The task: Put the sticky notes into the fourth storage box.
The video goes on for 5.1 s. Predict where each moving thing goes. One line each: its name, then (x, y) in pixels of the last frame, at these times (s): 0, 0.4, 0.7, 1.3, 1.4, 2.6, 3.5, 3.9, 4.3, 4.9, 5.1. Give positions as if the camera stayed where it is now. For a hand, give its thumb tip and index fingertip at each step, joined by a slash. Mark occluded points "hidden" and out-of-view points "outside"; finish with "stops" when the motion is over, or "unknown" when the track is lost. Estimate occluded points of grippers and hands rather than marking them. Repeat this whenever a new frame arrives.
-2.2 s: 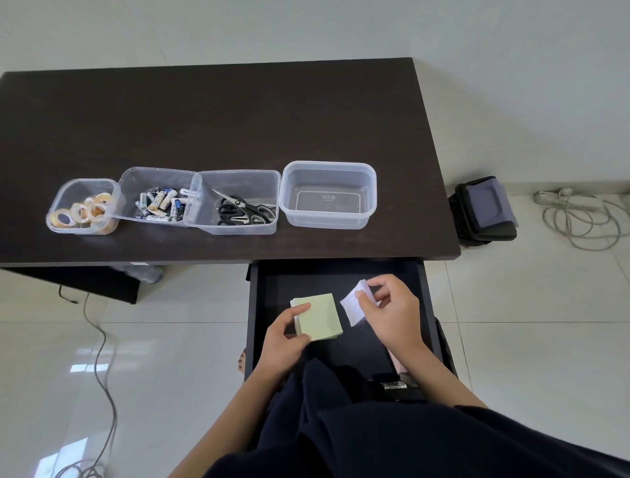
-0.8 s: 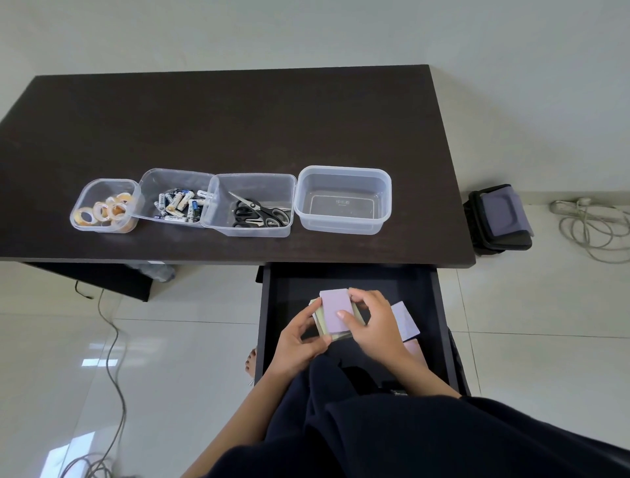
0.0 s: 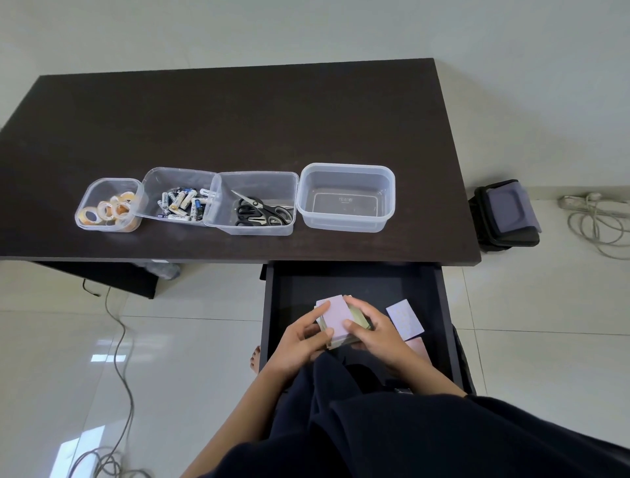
green sticky note stack: (343, 323) (338, 324) (331, 330) (332, 327) (335, 326) (331, 318) (340, 315) (333, 326) (333, 330) (335, 330) (337, 327)
purple sticky note pad: (336, 316) (326, 320) (321, 326) (322, 324) (326, 323) (318, 315) hidden hidden hidden hidden hidden
purple sticky note pad: (405, 319) (405, 319) (402, 315) (378, 306) (370, 303) (335, 302) (333, 311) (325, 321) (325, 325) (327, 325) (329, 321)
pink sticky note pad: (417, 349) (417, 349) (417, 349) (417, 349) (417, 349) (417, 349) (417, 349) (417, 349) (418, 342) (408, 320) (407, 298)
left hand: (334, 332)/(331, 305) (325, 331)/(323, 318) (319, 337)/(317, 323) (320, 335)/(320, 320) (324, 333)/(324, 319) (328, 319)/(320, 295) (329, 329)/(326, 306) (319, 334)/(318, 313) (318, 337)/(318, 316) (320, 337)/(321, 316) (324, 333)/(325, 314)
right hand: (343, 319)/(341, 297) (372, 304)/(374, 296) (392, 329)/(401, 313) (387, 310)/(379, 305) (384, 305)/(374, 302) (348, 318)/(344, 298) (349, 330)/(343, 306) (388, 330)/(397, 314) (406, 354)/(408, 331) (387, 338)/(404, 339) (386, 309)/(402, 294)

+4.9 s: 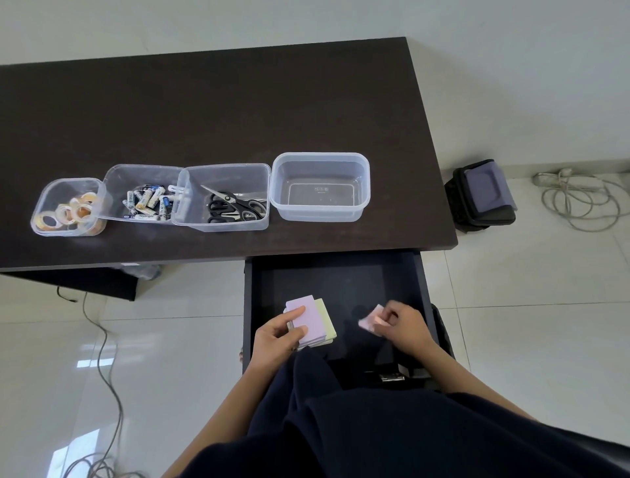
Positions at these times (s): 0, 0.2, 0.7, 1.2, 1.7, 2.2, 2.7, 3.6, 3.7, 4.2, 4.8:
green sticky note stack: (317, 323) (318, 319) (323, 318) (324, 307) (330, 301) (336, 287) (331, 250) (300, 190) (301, 190) (306, 187) (308, 187)
purple sticky note pad: (306, 319) (308, 315) (312, 311) (307, 303) hidden hidden hidden hidden hidden hidden hidden
pink sticky note pad: (374, 319) (365, 300) (321, 297) (324, 302) (335, 300) (340, 287) (320, 226) (259, 153) (261, 155) (271, 163) (277, 168)
left hand: (302, 331)/(302, 310) (306, 327)/(306, 308) (314, 319)/(310, 294) (316, 315)/(311, 284) (316, 301)/(316, 274) (321, 287)/(318, 257) (313, 246)/(314, 216) (277, 187)/(276, 169) stops
right hand: (370, 326)/(386, 326) (367, 298)/(382, 282) (328, 298)/(340, 299) (324, 303)/(336, 262) (323, 300)/(343, 258) (328, 287)/(343, 245) (323, 246)/(330, 224) (287, 184)/(299, 171) (287, 185)/(302, 173) (298, 180)/(316, 166) (292, 188)/(319, 179)

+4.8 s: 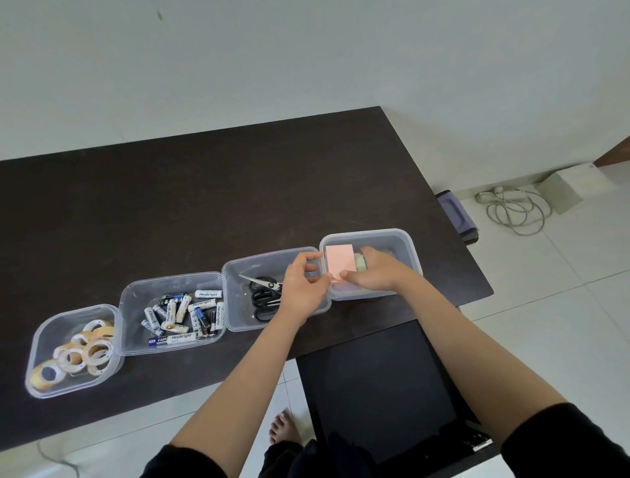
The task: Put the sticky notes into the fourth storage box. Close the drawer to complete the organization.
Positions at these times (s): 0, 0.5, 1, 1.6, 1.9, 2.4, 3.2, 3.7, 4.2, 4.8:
black desk drawer: (382, 400) (382, 400) (382, 400) (382, 400) (382, 400) (382, 400) (382, 400) (392, 363) (381, 337) (373, 331)
left hand: (330, 273)/(321, 254) (330, 274)/(321, 254) (330, 274)/(322, 254) (332, 276)/(322, 255) (334, 280)/(318, 255) (350, 421)/(338, 396) outside/(336, 476) (351, 462)/(315, 430) (321, 378)/(288, 348) (316, 355)/(290, 344)
right hand: (341, 272)/(357, 255) (352, 264)/(354, 249) (350, 264)/(349, 257) (358, 282)/(353, 253) (356, 282)/(356, 252) (393, 406)/(399, 380) outside/(470, 460) (405, 438)/(462, 416) (374, 358)/(420, 344) (366, 336)/(394, 319)

